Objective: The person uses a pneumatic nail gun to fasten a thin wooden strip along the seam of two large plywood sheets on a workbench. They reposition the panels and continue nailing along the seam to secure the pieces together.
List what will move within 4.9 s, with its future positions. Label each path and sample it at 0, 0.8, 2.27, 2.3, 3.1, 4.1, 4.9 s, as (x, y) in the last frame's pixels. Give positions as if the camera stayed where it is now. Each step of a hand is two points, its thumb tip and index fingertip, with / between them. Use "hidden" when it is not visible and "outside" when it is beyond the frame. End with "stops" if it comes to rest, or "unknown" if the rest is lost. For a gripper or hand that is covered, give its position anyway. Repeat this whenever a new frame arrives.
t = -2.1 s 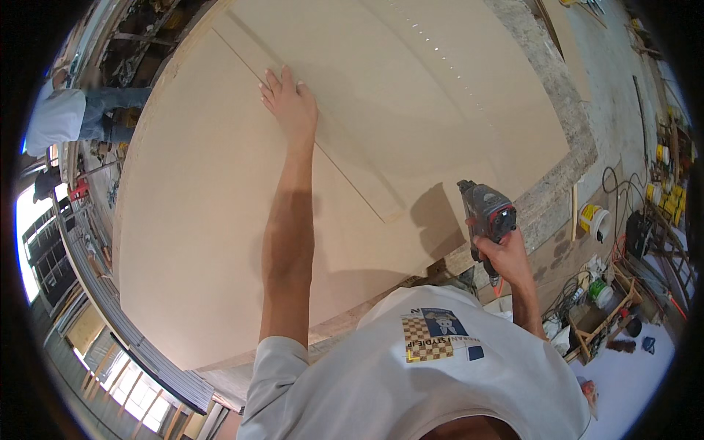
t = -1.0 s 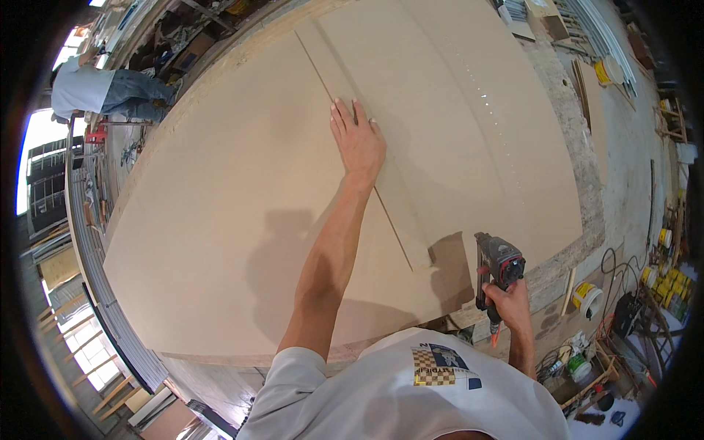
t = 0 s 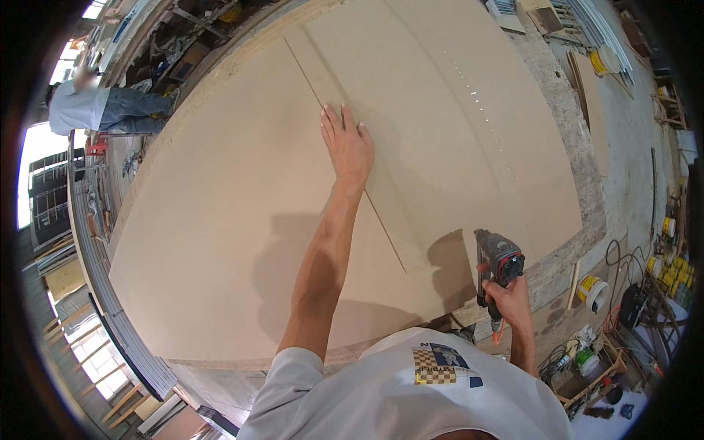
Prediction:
black and red pneumatic nail gun: (498, 264) (500, 260) (503, 255) (503, 255) (503, 255) (501, 256) (486, 196)
thin wooden strip: (357, 152) (358, 152) (365, 146) (366, 146) (365, 143) (364, 145) (371, 138)
right hand: (486, 283)/(484, 268) (489, 279)/(485, 265) (491, 277)/(487, 262) (492, 277)/(487, 262) (492, 275)/(487, 261) (490, 275)/(485, 259) (476, 206)/(473, 200)

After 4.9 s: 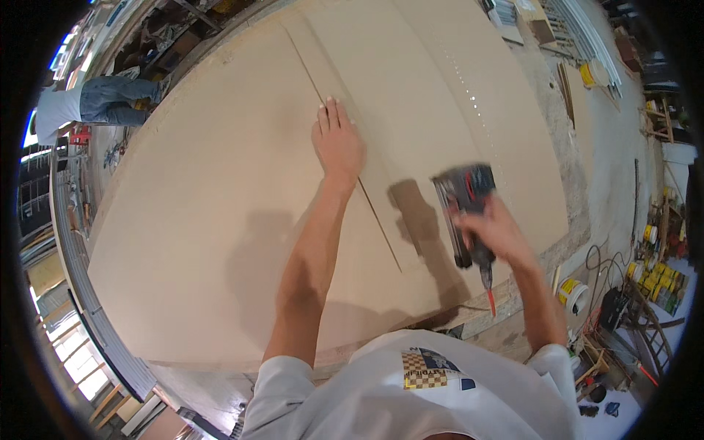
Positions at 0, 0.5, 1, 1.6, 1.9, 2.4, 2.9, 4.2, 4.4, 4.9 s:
black and red pneumatic nail gun: (466, 207) (328, 22) (326, 18) (324, 19) (326, 21) (328, 18) (323, 18) (313, 7) (321, 11) (341, 42)
thin wooden strip: (354, 145) (353, 136) (358, 131) (352, 119) (349, 112) (344, 102) (338, 93) stops
left hand: (350, 122)/(337, 102) (358, 128)/(344, 103) (362, 125)/(348, 100) (355, 115)/(340, 91) (352, 109)/(337, 86) (344, 97)/(331, 76) (338, 86)/(325, 65) stops
right hand: (456, 217)/(453, 210) (315, 23)/(322, 28) (313, 22)/(315, 24) (317, 23)/(318, 23) (317, 23)/(319, 23) (319, 23)/(321, 23) (315, 25)/(314, 25) (303, 11)/(305, 11) (311, 16)/(312, 16) (333, 48)/(332, 45)

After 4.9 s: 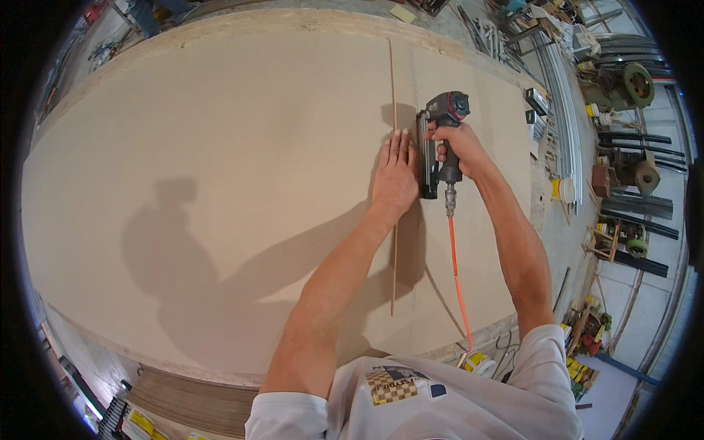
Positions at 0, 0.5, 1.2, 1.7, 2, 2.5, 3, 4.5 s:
black and red pneumatic nail gun: (443, 134) (445, 135) (444, 138) (445, 138) (444, 136) (442, 137) (441, 137) (439, 152)
thin wooden strip: (406, 172) (409, 183) (409, 167) (409, 155) (408, 149) (406, 137) (406, 125) (403, 98)
left hand: (411, 167)/(409, 140) (413, 180)/(411, 151) (415, 166)/(416, 134) (414, 151)/(414, 123) (415, 145)/(414, 118) (414, 129)/(410, 103) (411, 117)/(412, 93) (408, 87)/(409, 71)
right hand: (435, 135)/(432, 129) (434, 134)/(432, 131) (433, 138)/(430, 132) (434, 140)/(431, 134) (434, 138)/(430, 132) (433, 140)/(430, 135) (432, 142)/(428, 135) (428, 159)/(425, 152)

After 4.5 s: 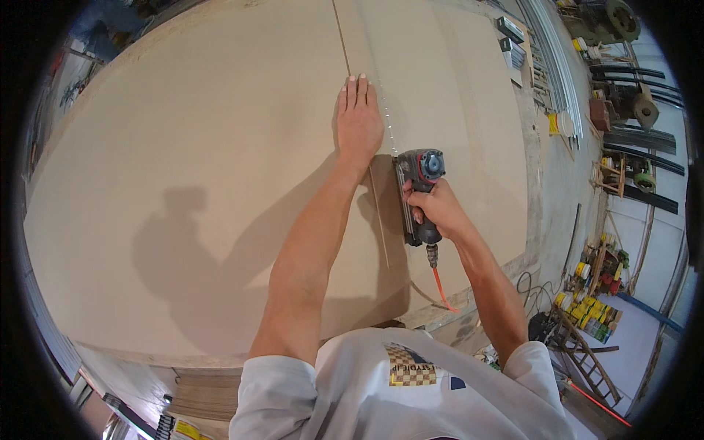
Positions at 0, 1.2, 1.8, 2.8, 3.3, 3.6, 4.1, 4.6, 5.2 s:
black and red pneumatic nail gun: (420, 187) (419, 199) (417, 203) (410, 220) (410, 224) (417, 219) (406, 88) (401, 64) (393, 37)
thin wooden strip: (368, 121) (367, 99) (361, 88) (357, 82) (358, 86) (362, 81) (363, 78) (367, 79) (369, 80)
left hand: (372, 106)/(369, 85) (368, 83)/(368, 63) (361, 70)/(364, 49) (355, 62)/(359, 42) (357, 65)/(359, 46) (359, 68)/(363, 48) (366, 70)/(366, 49) (374, 69)/(369, 48) (372, 69)/(367, 50)
right hand: (408, 199)/(404, 189) (408, 212)/(403, 205) (408, 217)/(406, 214) (399, 238)/(401, 230) (399, 244)/(401, 236) (410, 237)/(406, 230) (396, 91)/(395, 88) (391, 69)/(388, 65) (384, 37)/(383, 39)

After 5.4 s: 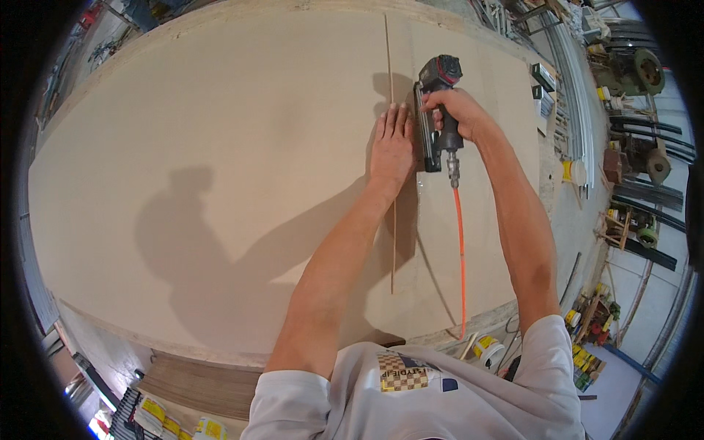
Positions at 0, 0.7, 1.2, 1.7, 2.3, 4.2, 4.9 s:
black and red pneumatic nail gun: (438, 101) (475, 177) (469, 349) (466, 349) (460, 347) (442, 357) (440, 359)
thin wooden strip: (403, 147) (394, 142) (382, 187) (382, 259) (386, 261) (384, 265) (381, 265)
left hand: (406, 137)/(406, 110) (409, 129)/(400, 103) (401, 162)/(394, 133) (399, 242)/(392, 218) stops
right hand: (428, 104)/(424, 100) (465, 173)/(465, 174) (460, 356)/(461, 346) (454, 357)/(453, 349) (449, 356)/(447, 349) (432, 367)/(431, 359) (428, 371)/(429, 364)

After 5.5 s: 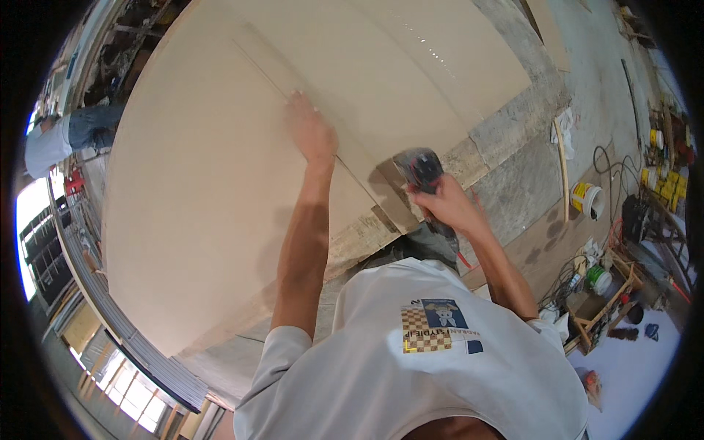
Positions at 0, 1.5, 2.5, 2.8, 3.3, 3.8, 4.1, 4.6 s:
black and red pneumatic nail gun: (422, 178) (381, 146) (391, 171) (392, 178) (392, 187) (394, 189) (395, 191) (404, 206)
thin wooden strip: (328, 134) (321, 109) (319, 114) (317, 115) (317, 118) stops
right hand: (413, 196)/(412, 191) (374, 162)/(376, 161) (388, 193)/(391, 182) (390, 199)/(393, 187) (391, 208)/(394, 190) (393, 209)/(394, 194) (397, 212)/(398, 197) (403, 223)/(408, 206)

